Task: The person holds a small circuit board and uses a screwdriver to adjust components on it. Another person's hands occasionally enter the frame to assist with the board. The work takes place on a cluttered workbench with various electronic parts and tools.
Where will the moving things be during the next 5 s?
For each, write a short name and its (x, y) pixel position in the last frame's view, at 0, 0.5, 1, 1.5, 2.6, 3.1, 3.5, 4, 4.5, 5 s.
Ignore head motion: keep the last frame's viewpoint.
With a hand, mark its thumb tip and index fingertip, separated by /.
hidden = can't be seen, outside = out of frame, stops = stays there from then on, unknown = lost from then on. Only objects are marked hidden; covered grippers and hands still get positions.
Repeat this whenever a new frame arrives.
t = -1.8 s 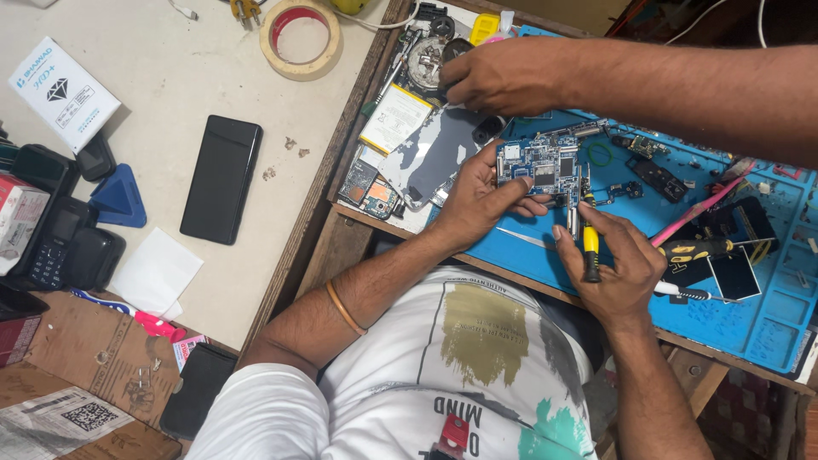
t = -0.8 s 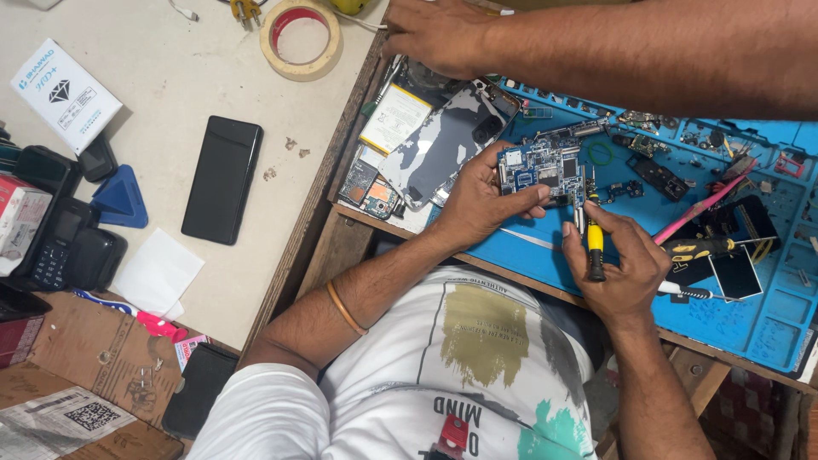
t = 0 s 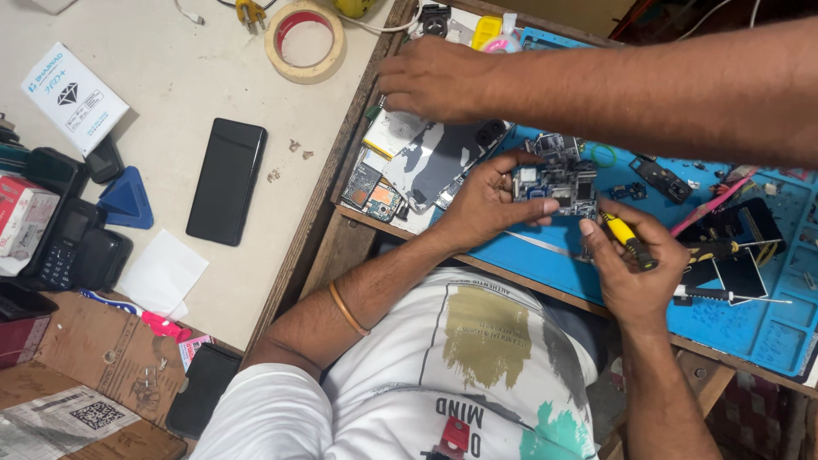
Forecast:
blue circuit board: (556, 187) (574, 182) (570, 187) (570, 189) (539, 179) (524, 180) (524, 181) (525, 172) (523, 170) (527, 158)
yellow and black screwdriver: (619, 230) (640, 231) (636, 234) (637, 232) (629, 225) (613, 211) stops
left hand: (545, 204)/(548, 168) (529, 177)/(535, 170) (529, 174)/(532, 176) (530, 176)/(534, 174) (498, 153)/(511, 152) (495, 144)/(505, 148) (497, 143)/(506, 146) (490, 139)/(502, 143) (514, 155)/(516, 141) (502, 145)/(508, 134)
right hand: (588, 225)/(605, 203) (604, 219)/(623, 206) (601, 222)/(619, 209) (602, 222)/(619, 207) (597, 222)/(617, 200) (576, 236)/(598, 213) (592, 214)/(601, 212) (544, 255)/(554, 246) (540, 252)/(548, 242) (544, 253)/(559, 249)

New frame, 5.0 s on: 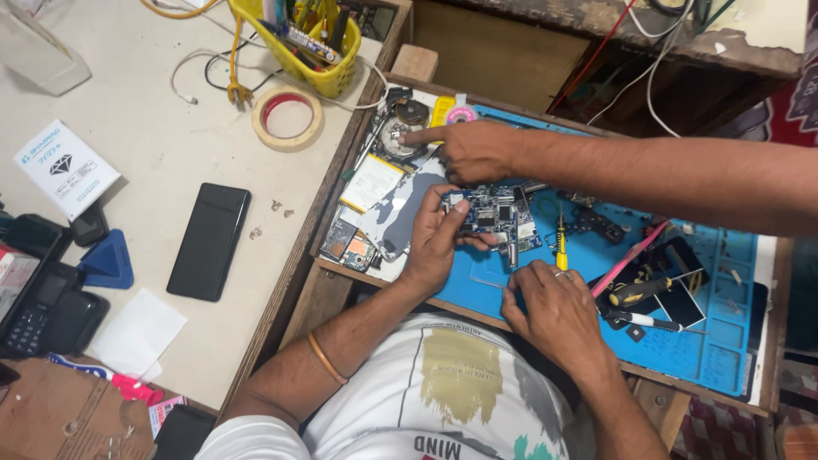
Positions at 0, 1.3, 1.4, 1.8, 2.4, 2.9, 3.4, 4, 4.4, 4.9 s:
blue circuit board: (483, 212) (490, 216) (491, 217) (499, 222) (502, 233) (501, 232) (501, 230) (502, 228) (503, 231) (519, 240)
silver tweezers: hidden (489, 293) (496, 303) (512, 298) (541, 297) (549, 273) (535, 271) (534, 273) (538, 276) (544, 268)
left hand: (461, 202)/(466, 192) (481, 216)/(484, 201) (483, 218)/(488, 203) (469, 212)/(493, 211) (473, 216)/(495, 218) (475, 214)/(493, 220) (481, 213)/(495, 221) (481, 210)/(496, 217) (482, 212)/(498, 215) (499, 236)/(514, 232)
right hand: (506, 295)/(520, 290) (537, 315)/(522, 309) (539, 319)/(519, 310) (545, 321)/(535, 303) (555, 314)/(553, 297) (564, 290)/(560, 285) (542, 276)/(548, 267) (539, 273)/(547, 277) (541, 275)/(548, 280) (553, 274)/(559, 276)

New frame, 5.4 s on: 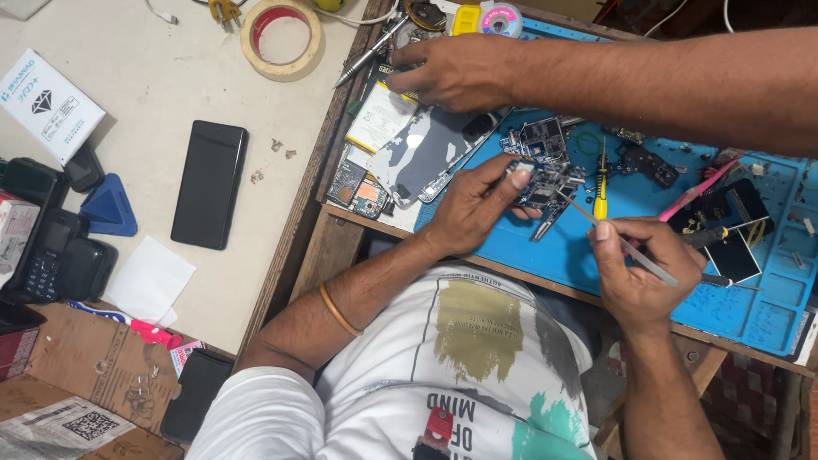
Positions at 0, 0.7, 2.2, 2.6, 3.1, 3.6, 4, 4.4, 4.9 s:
blue circuit board: (543, 187) (534, 171) (542, 181) (492, 139) (493, 137) (499, 138) (503, 139) stops
silver tweezers: (620, 240) (565, 252) (599, 214) (645, 220) (627, 199) (672, 195) (701, 169) (706, 173) (726, 171)
small narrow circuit board piece: (619, 169) (619, 169) (619, 169) (619, 169) (619, 169) (650, 178) (712, 157) (724, 160) (733, 158)
left hand: (521, 177)/(539, 174) (507, 157)/(528, 148) (528, 205)/(537, 164) (494, 161)/(488, 136) (493, 156)/(489, 135) (501, 157)/(497, 134) (504, 157)/(501, 135) (506, 158)/(503, 135) (511, 157)/(508, 135)
right hand: (601, 224)/(606, 231) (554, 236)/(565, 240) (581, 210)/(586, 194) (621, 195)/(633, 184) (598, 196)/(607, 174) (638, 183)/(656, 163) (702, 177)/(731, 150) (705, 179)/(745, 143) (713, 185)/(756, 141)

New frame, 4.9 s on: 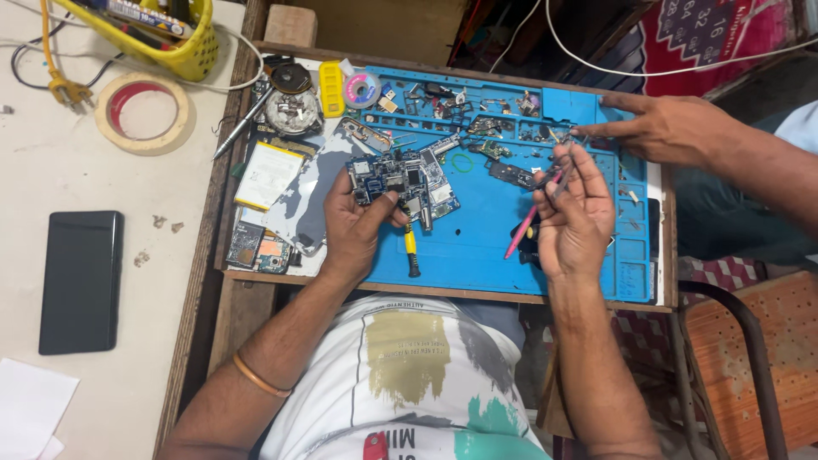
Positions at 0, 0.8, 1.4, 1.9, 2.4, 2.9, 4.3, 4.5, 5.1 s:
blue circuit board: (387, 178) (386, 179) (398, 208) (409, 206) (420, 208) (415, 199) (422, 189) (426, 199) (428, 202)
silver tweezers: (561, 172) (529, 186) (461, 232) (447, 253) (471, 252) (477, 250) (512, 223) (468, 210) (468, 240)
small narrow circuit board piece: (560, 164) (489, 196) (489, 196) (489, 196) hidden hidden hidden hidden hidden
left hand: (393, 194)/(386, 176) (393, 193)/(385, 177) (382, 181)/(396, 184) (392, 187)/(407, 191) (416, 202)/(417, 191) (420, 197)/(414, 188) (418, 198)/(416, 182) (422, 205)/(421, 189) (423, 203)/(423, 202)
right hand: (555, 186)/(575, 146) (510, 199)/(518, 175) (448, 249)/(452, 230) (436, 259)/(438, 239) (442, 252)/(449, 249) (449, 243)/(449, 238) (494, 240)/(490, 213) (453, 226)/(453, 198) (446, 235)/(442, 229)

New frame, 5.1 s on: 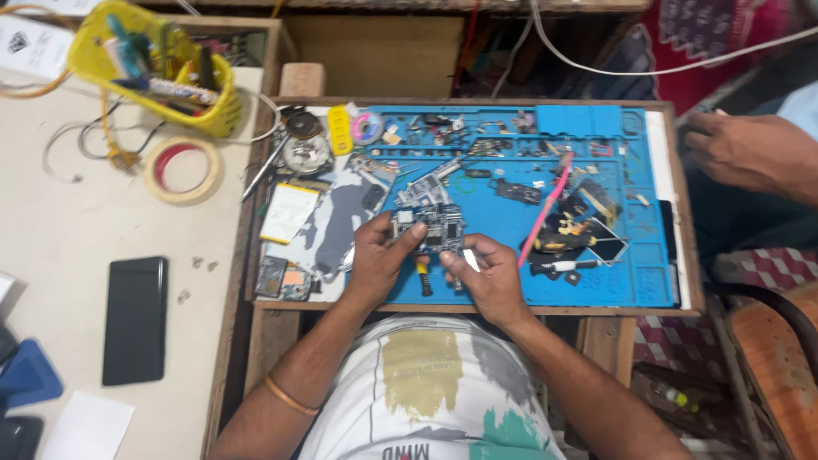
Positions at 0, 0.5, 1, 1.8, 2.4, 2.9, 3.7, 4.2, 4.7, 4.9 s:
blue circuit board: (427, 227) (419, 234) (413, 231) (412, 228) (411, 227) (407, 241) (403, 244) (402, 240) stops
silver tweezers: (470, 259) (462, 261) (466, 266) (472, 264) (468, 242) (459, 267) (461, 270) (463, 270) stops
left hand: (421, 229)/(422, 228) (384, 213)/(394, 230) (372, 205)/(400, 214) (369, 208)/(395, 215) (372, 223)/(392, 218) (370, 246)/(402, 205) (358, 242)/(410, 206) (352, 230)/(411, 204) (356, 220)/(410, 233) (358, 220)/(409, 234)
right hand: (448, 256)/(445, 252) (443, 260)/(440, 263) (440, 265)/(439, 268) (442, 262)/(440, 258) (449, 255)/(447, 236) (442, 261)/(440, 246) (436, 273)/(433, 256) stops

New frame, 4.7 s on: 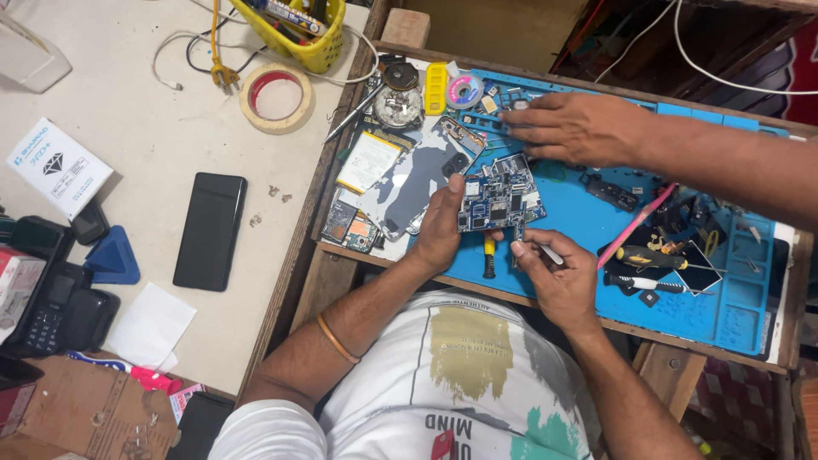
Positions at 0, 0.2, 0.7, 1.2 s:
silver tweezers: (548, 253) (547, 252) (549, 255) (535, 267)
left hand: (452, 176)/(499, 204) (455, 177)/(497, 206) (456, 174)/(492, 204) (448, 167)/(478, 189)

